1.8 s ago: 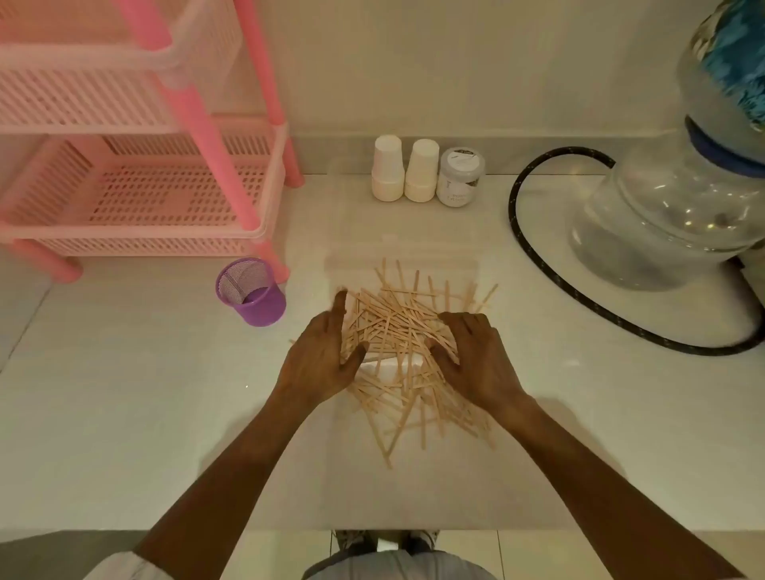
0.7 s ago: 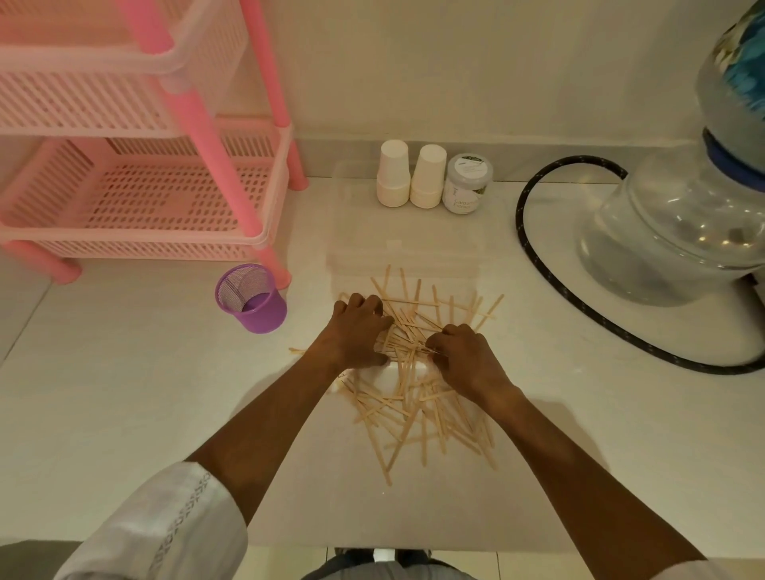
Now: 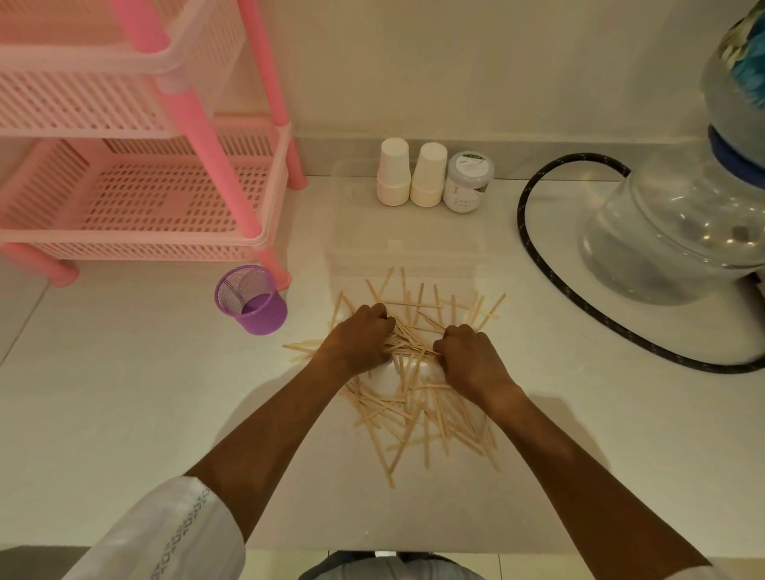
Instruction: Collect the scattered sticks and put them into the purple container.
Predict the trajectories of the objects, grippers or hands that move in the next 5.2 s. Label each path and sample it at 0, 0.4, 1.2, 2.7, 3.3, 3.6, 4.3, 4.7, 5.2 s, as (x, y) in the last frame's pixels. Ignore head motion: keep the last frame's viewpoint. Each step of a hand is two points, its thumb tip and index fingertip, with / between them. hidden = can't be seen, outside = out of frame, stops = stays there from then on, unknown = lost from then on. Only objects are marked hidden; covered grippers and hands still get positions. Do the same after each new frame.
bunch of wooden sticks: (412, 344) (416, 345) (433, 314) (324, 251) (234, 230) (238, 266) (251, 290) (248, 291) (244, 292)
left hand: (391, 350)/(390, 327) (391, 341)/(389, 343) (394, 314)/(398, 311) (300, 249)/(300, 246) (206, 249)/(206, 251) (225, 284)/(222, 279) (242, 295)/(235, 288) (259, 273)/(249, 262) (368, 351)/(369, 313)
right hand: (445, 350)/(440, 354) (455, 349)/(447, 354) (464, 319)/(462, 310) (337, 251)/(331, 237) (255, 228)/(252, 212) (240, 257)/(238, 246) (273, 269)/(256, 254) (387, 285)/(385, 277) (437, 328)/(431, 316)

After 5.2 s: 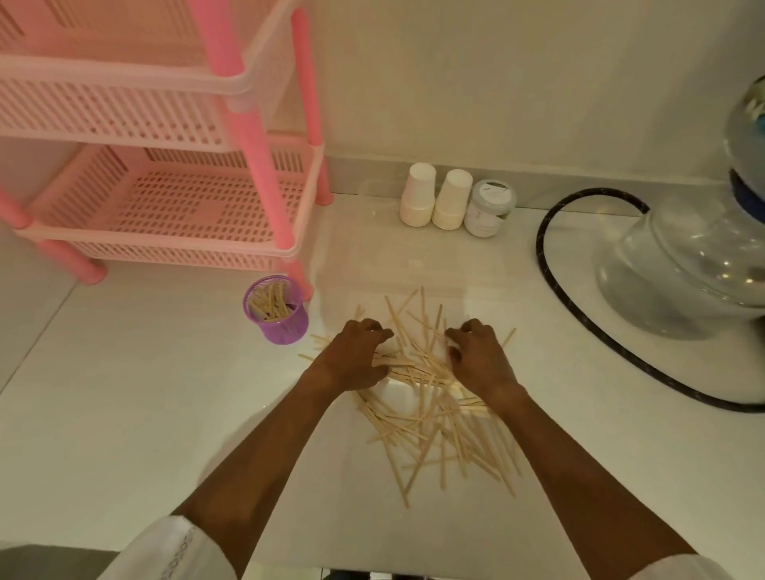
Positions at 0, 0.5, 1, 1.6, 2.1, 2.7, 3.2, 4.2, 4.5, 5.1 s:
bunch of wooden sticks: hidden (417, 369) (416, 368) (428, 362) (434, 321) (394, 274) (286, 248) (274, 282) (273, 281) (276, 299)
left hand: (387, 367)/(390, 329) (384, 368)/(395, 351) (393, 377)/(401, 353) (402, 353)/(397, 361) (402, 322)/(400, 322) (378, 275)/(375, 282) (263, 251)/(265, 254) (252, 285)/(255, 282) (255, 288)/(256, 289) (259, 298)/(254, 288)
right hand: (456, 349)/(449, 336) (425, 400)/(446, 364) (449, 376)/(441, 376) (464, 361)/(465, 377) (470, 336)/(461, 329) (414, 299)/(408, 292) (316, 254)/(310, 245) (278, 278)/(266, 276) (272, 267)/(265, 266) (286, 274)/(273, 266)

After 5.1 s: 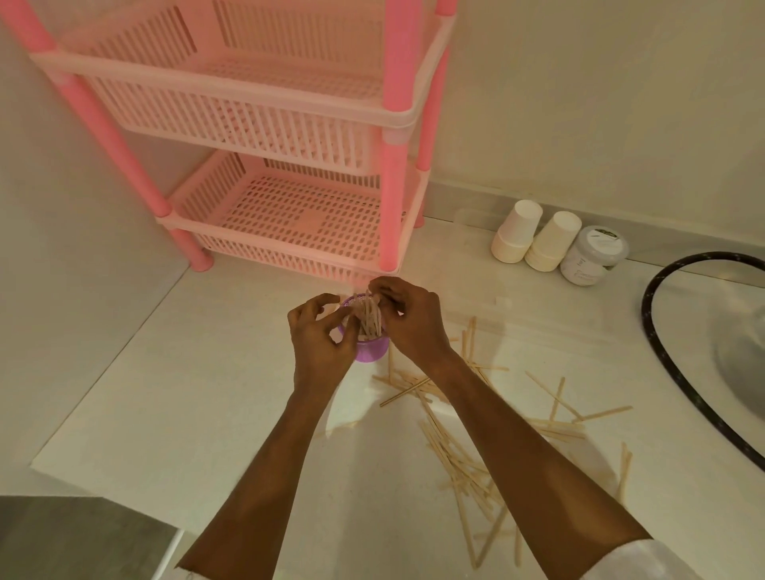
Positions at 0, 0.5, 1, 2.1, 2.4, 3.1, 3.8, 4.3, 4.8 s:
bunch of wooden sticks: hidden hidden hidden (467, 426) (470, 433) (474, 427) (481, 415) (487, 376) (470, 343)
left hand: (356, 315)/(352, 304) (409, 314)/(408, 302) (448, 366)/(454, 328) (445, 457)/(449, 413) (449, 446)/(456, 410) (459, 415)/(456, 411) (452, 401)/(448, 406) (450, 368)/(450, 366) (448, 344)/(446, 346)
right hand: (386, 297)/(376, 287) (490, 355)/(459, 336) (515, 368)/(503, 372) (491, 439)/(494, 423) (508, 436)/(495, 429) (507, 439)/(499, 434) (519, 418)/(510, 424) (523, 396)/(522, 385) (489, 362)/(481, 351)

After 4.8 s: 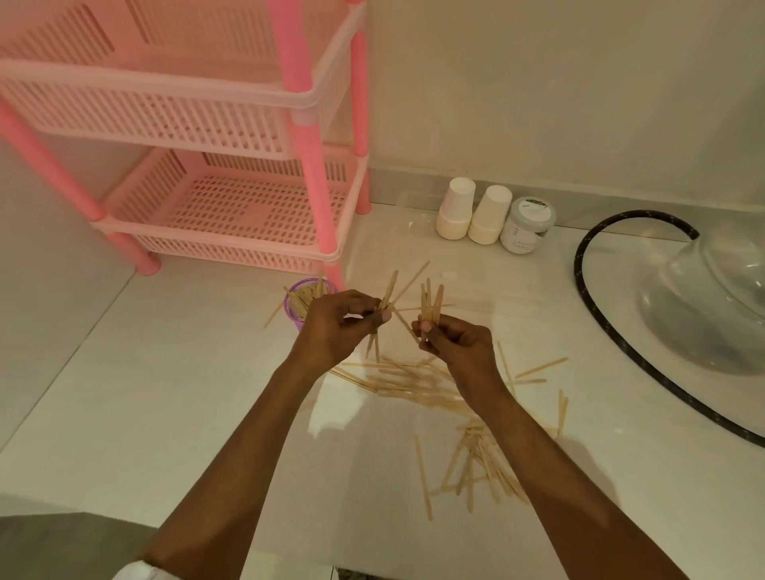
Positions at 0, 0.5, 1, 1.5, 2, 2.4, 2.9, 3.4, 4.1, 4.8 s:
bunch of wooden sticks: (409, 311) (374, 291) (345, 270) (315, 245) (305, 269) (305, 274) (308, 292) (313, 300) stops
left hand: (386, 313)/(385, 315) (357, 291)/(357, 299) (333, 295)/(332, 287) (288, 253)/(289, 246) (288, 267)/(289, 265) (294, 275)/(292, 271) (299, 288)/(299, 279) (290, 283)/(288, 273) (393, 334)/(389, 317) (395, 343)/(364, 333)
right hand: (427, 327)/(420, 318) (384, 307)/(377, 299) (347, 273)/(341, 262) (335, 262)/(333, 250) (313, 279)/(314, 268) (307, 276)/(304, 268) (315, 258)/(299, 260) (358, 275)/(352, 273) (456, 359)/(439, 356) (522, 361)/(510, 349)

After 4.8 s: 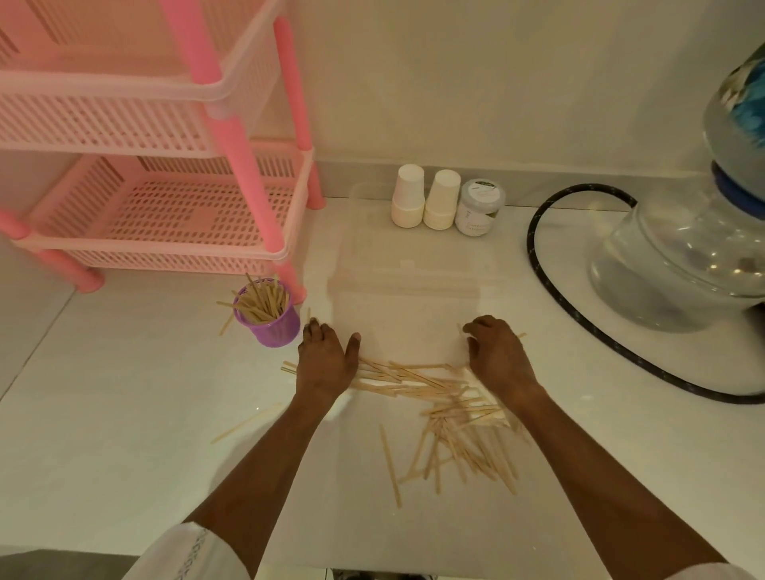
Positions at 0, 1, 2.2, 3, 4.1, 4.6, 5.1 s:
bunch of wooden sticks: (406, 379) (430, 386) (419, 384) (415, 380) (379, 332) (355, 316) (338, 316)
left hand: (354, 337)/(323, 330) (388, 368)/(401, 349) (393, 375)/(392, 376) (395, 372)/(394, 373) (366, 337)/(368, 335) (360, 319)/(360, 317) (340, 307)/(341, 302)
right hand: (479, 340)/(468, 331) (462, 380)/(448, 381) (433, 390)/(432, 383) (443, 377)/(431, 381) (440, 385)/(430, 388) (446, 384)/(426, 380) (406, 331)/(403, 323)

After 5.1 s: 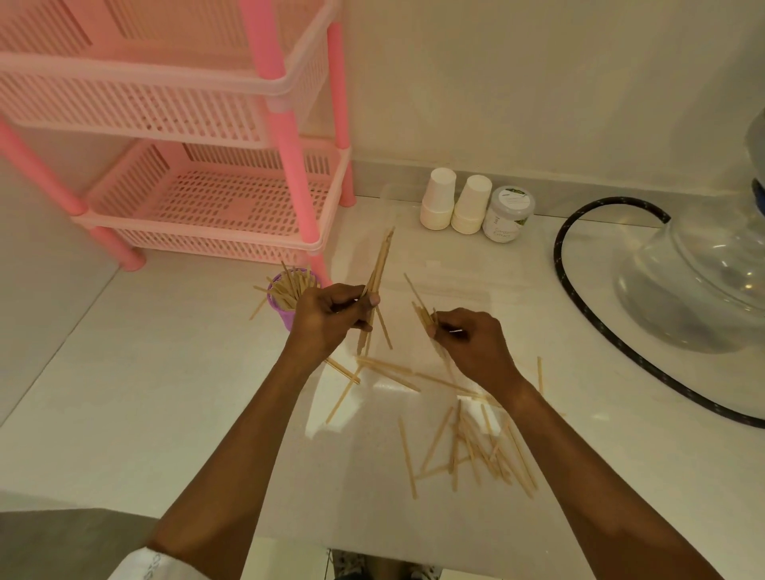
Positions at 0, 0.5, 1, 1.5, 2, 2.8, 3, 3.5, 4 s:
bunch of wooden sticks: (385, 299) (363, 279) (301, 226) (289, 241) (295, 262) (294, 284) stops
left hand: (371, 299)/(372, 294) (354, 283)/(360, 277) (295, 233)/(298, 224) (283, 247)/(286, 239) (292, 277)/(292, 272) (297, 289)/(296, 284) (294, 286)/(290, 279) (291, 292)/(287, 280) (299, 297)/(293, 285)
right hand: (432, 328)/(430, 320) (370, 294)/(362, 283) (314, 244)/(311, 231) (299, 254)/(297, 243) (301, 271)/(295, 260) (303, 269)/(300, 243) (305, 271)/(295, 261) (334, 282)/(321, 254) (406, 328)/(395, 317)

